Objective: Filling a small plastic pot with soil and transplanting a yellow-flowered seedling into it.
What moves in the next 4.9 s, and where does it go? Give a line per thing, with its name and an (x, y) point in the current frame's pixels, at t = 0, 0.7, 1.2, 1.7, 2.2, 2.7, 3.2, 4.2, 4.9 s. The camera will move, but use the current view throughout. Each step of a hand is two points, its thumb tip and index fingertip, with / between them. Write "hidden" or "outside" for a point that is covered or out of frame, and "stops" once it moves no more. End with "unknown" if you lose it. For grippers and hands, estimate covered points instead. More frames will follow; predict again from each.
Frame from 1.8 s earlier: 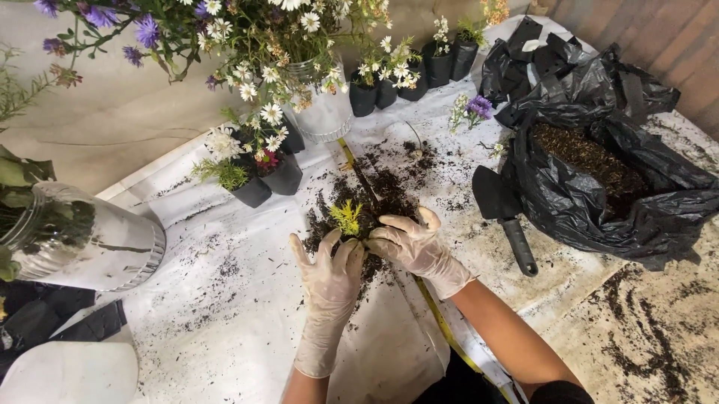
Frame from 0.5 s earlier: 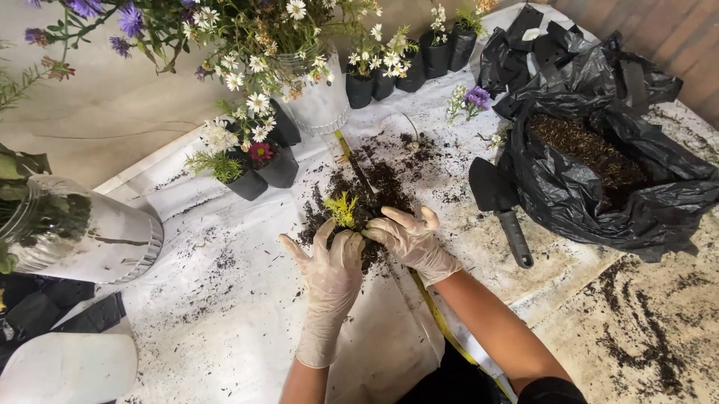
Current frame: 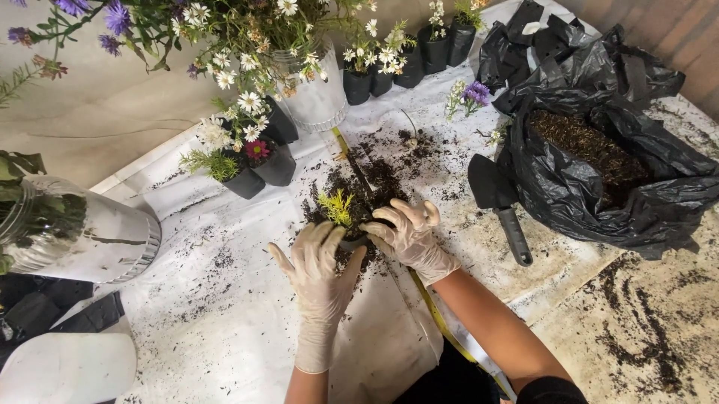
left hand: (359, 241)/(342, 219) (350, 243)/(350, 239) (349, 243)/(349, 241) (355, 242)/(353, 233) (377, 250)/(356, 233) (386, 253)/(361, 240) (359, 242)/(346, 225) (376, 244)/(328, 203) (387, 271)/(319, 207)
right hand: (366, 234)/(363, 218) (362, 227)/(373, 212) (366, 221)/(371, 221) (360, 223)/(370, 217) (362, 233)/(360, 215) (400, 257)/(423, 214) (371, 220)/(371, 217) (353, 253)/(351, 194) (346, 254)/(355, 200)

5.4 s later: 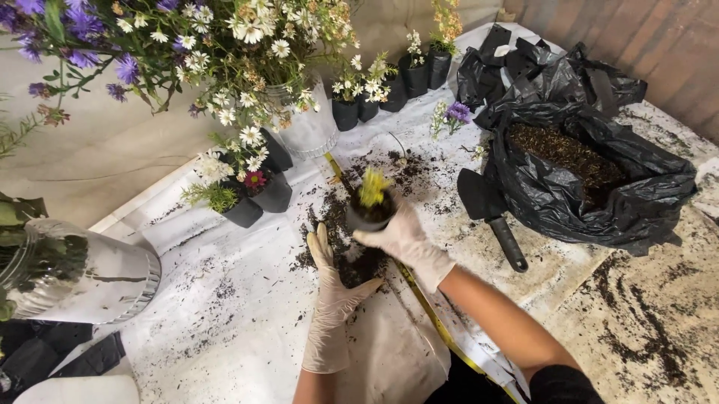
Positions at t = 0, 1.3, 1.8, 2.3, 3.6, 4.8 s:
small black pot with yellow seedling: (371, 209) (361, 122) (362, 126) stops
black garden trowel: (490, 215) (490, 215) (490, 215) (490, 215) (512, 224) (599, 178)
left hand: (381, 283)/(305, 229) (381, 272)/(328, 223) (381, 270)/(335, 220) (309, 247)/(275, 236) (431, 223)/(420, 190) (543, 235)/(538, 202)
right hand: (347, 234)/(371, 188) (348, 145)/(368, 138) (358, 147)/(379, 119) (384, 204)/(398, 176) (516, 241)/(527, 219) (599, 192)/(608, 182)

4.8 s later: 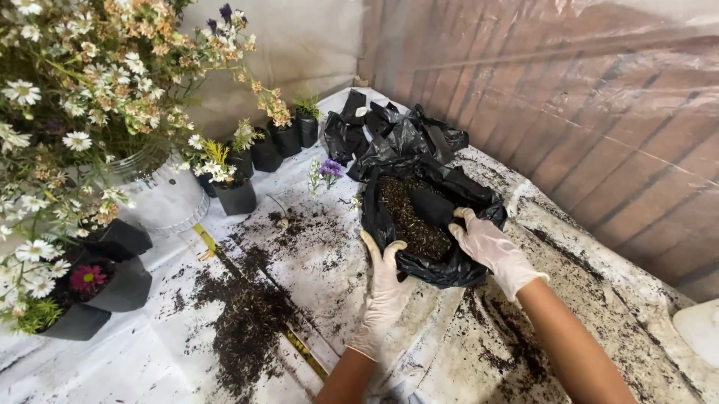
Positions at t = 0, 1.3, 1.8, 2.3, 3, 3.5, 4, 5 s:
black garden trowel: (447, 215) (447, 231) (448, 230) (443, 221) (283, 297) (253, 301) (369, 213) (433, 213)
left hand: (416, 274)/(405, 246) (426, 257)/(395, 217) (407, 273)/(386, 226) (247, 297)/(224, 266) (197, 311)/(196, 293) (210, 309)/(191, 292) (214, 310)/(192, 290) (441, 278)/(377, 232)
right hand: (450, 228)/(455, 217) (448, 234)/(453, 248) (448, 225)/(458, 245) (462, 227)/(451, 236) (300, 291)/(309, 309) (283, 308)/(280, 281) (392, 236)/(390, 209) (448, 214)/(442, 211)

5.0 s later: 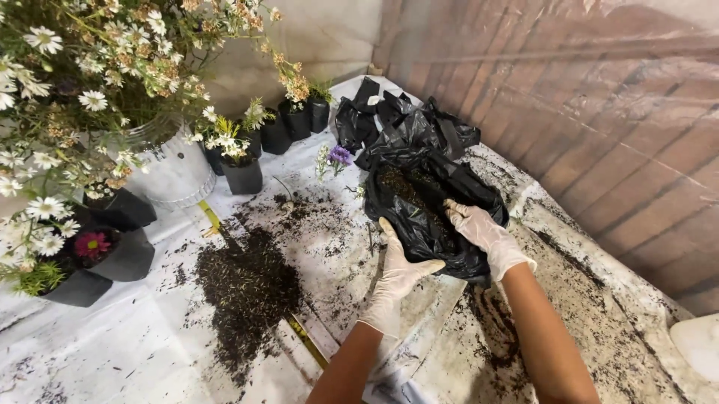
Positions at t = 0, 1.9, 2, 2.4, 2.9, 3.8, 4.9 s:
black garden trowel: (440, 202) (345, 232) (321, 243) (283, 261) (276, 265) (278, 267) (279, 278)
left hand: (445, 264)/(384, 215) (186, 270)/(191, 257) (196, 276)/(201, 254) (199, 285)/(197, 262) (198, 291)/(197, 265) (191, 288)/(187, 260) (159, 284)/(157, 251)
right hand: (455, 203)/(449, 200) (371, 237)/(363, 246) (341, 243)/(331, 246) (303, 276)/(301, 253) (294, 284)/(278, 261) (299, 276)/(303, 262) (302, 282)/(309, 265)

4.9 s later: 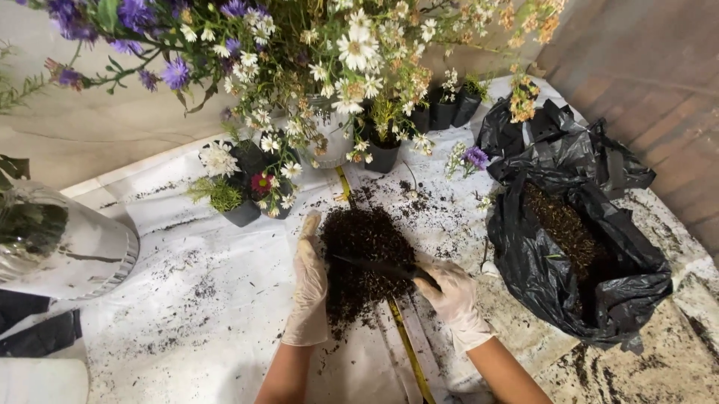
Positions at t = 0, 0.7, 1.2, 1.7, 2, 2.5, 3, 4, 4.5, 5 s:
black garden trowel: (392, 269) (389, 271) (395, 260) (392, 266) (395, 269) (392, 275) (423, 217) (412, 243) (406, 256) (401, 257)
left hand: (306, 244)/(308, 214) (314, 253)/(327, 225) (320, 252)/(328, 224) (320, 245)/(332, 221) (308, 248)/(326, 223) (304, 250)/(328, 225) (304, 243)/(321, 217) (321, 242)/(323, 214) (319, 248)/(329, 220) (315, 247)/(335, 218)
right hand: (412, 280)/(424, 269) (414, 280)/(424, 272) (421, 268)/(421, 261) (416, 269)/(429, 265) (419, 273)/(429, 264) (417, 277)/(422, 272) (438, 228)/(439, 240) (436, 258)/(443, 253) (432, 264)/(441, 263) (429, 261)/(443, 263)

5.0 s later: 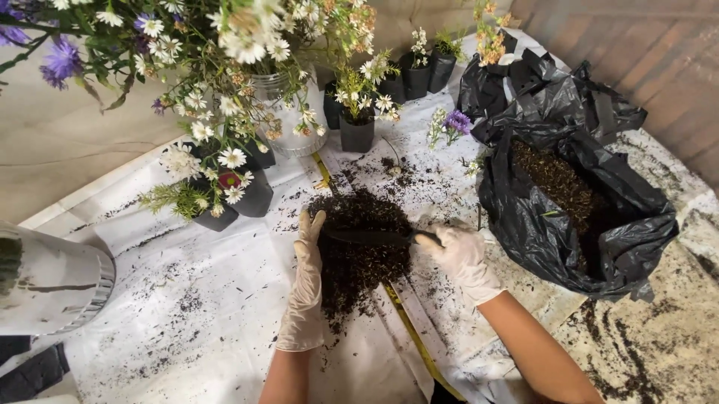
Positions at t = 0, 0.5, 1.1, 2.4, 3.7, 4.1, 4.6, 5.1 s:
black garden trowel: (390, 238) (386, 232) (386, 230) (362, 297) (592, 208) (563, 201) (567, 203) (440, 224)
left hand: (294, 241)/(312, 208) (296, 243)/(316, 214) (294, 241)/(303, 212) (266, 249)/(285, 211) (293, 257)/(310, 222) (301, 249)/(305, 220) (293, 256)/(310, 223) (306, 252)/(307, 220)
right hand: (419, 237)/(435, 237) (416, 245)/(427, 235) (407, 246)/(418, 224) (384, 297)/(367, 307) (599, 215)/(605, 222) (576, 218)/(567, 223) (593, 211)/(572, 212) (464, 227)/(450, 229)

